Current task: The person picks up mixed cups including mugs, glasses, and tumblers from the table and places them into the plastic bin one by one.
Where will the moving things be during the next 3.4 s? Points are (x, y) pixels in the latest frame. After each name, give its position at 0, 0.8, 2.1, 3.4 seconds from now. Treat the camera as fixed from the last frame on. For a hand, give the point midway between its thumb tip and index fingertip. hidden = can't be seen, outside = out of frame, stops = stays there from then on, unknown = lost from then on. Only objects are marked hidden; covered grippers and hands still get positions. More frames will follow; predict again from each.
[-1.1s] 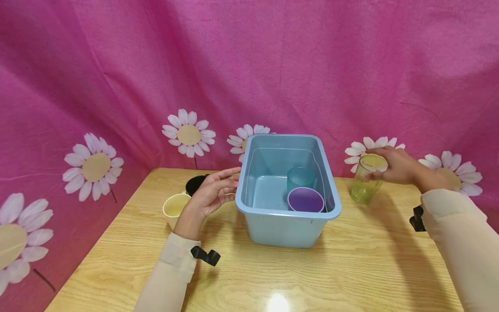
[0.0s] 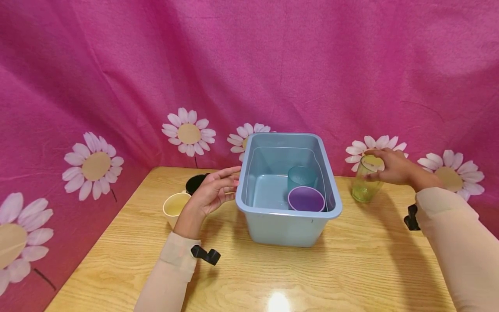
clear green tumbler: (367, 179) (367, 177) (362, 148) (350, 124)
right hand: (361, 165) (363, 163) (354, 139) (344, 114)

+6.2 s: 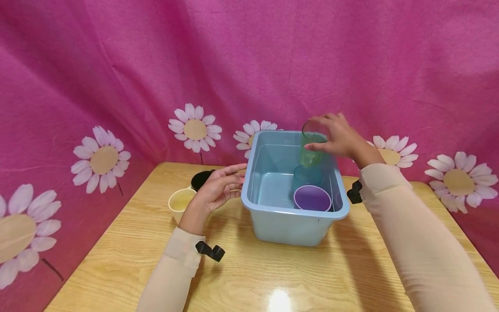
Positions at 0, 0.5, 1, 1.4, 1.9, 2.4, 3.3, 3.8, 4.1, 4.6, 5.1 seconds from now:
clear green tumbler: (313, 144) (311, 152) (308, 155) (307, 157) (306, 160) stops
right hand: (308, 138) (305, 143) (304, 147) (303, 149) (303, 152) (299, 157) (299, 157) (300, 157) (300, 154) (306, 149) (314, 143)

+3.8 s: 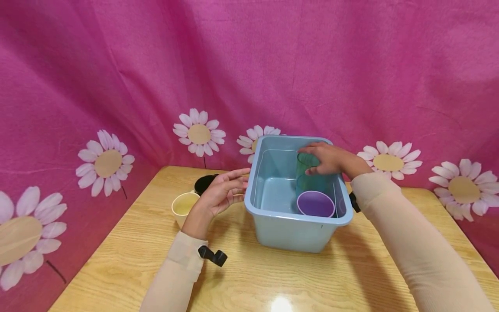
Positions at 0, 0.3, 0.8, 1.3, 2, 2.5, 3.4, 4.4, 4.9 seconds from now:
right hand: (304, 161) (304, 159) (309, 154) (317, 148) (332, 150) (338, 155) (341, 163) (337, 170) (338, 170)

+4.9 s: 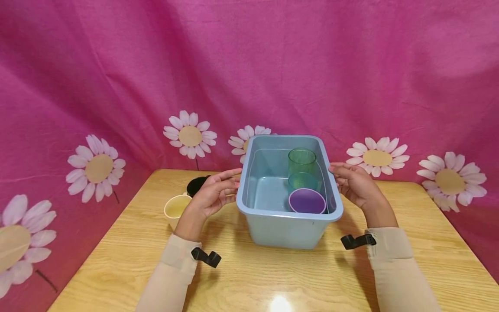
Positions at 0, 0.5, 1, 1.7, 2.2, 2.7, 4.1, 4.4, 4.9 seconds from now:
pale yellow mug: (176, 213) (176, 213) (176, 213) (176, 213) (176, 213) (189, 216) (189, 217) (187, 219) (186, 215)
left hand: (244, 175) (240, 173) (235, 173) (224, 188) (207, 204) (198, 213) (196, 214) (194, 216) (192, 212)

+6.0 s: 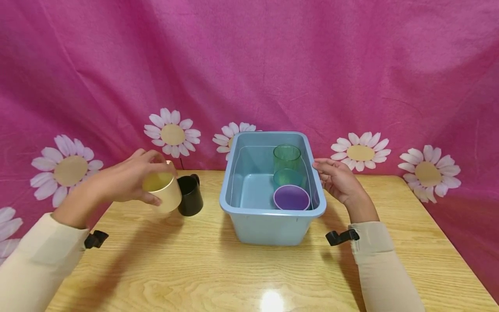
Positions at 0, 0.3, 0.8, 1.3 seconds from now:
pale yellow mug: (161, 190) (164, 177) (174, 161) (188, 153)
left hand: (175, 189) (176, 178) (186, 163) (200, 155)

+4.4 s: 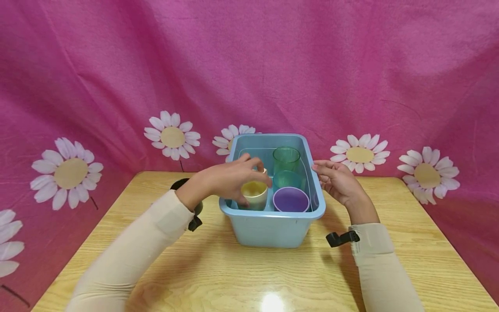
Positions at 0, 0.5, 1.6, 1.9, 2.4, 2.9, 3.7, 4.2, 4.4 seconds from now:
pale yellow mug: (254, 193) (256, 196) (256, 201) (256, 203) (256, 203) (256, 204) (252, 202) stops
left hand: (263, 196) (263, 199) (263, 204) (263, 205) (272, 203) (274, 198) (263, 195) (253, 176) (245, 169)

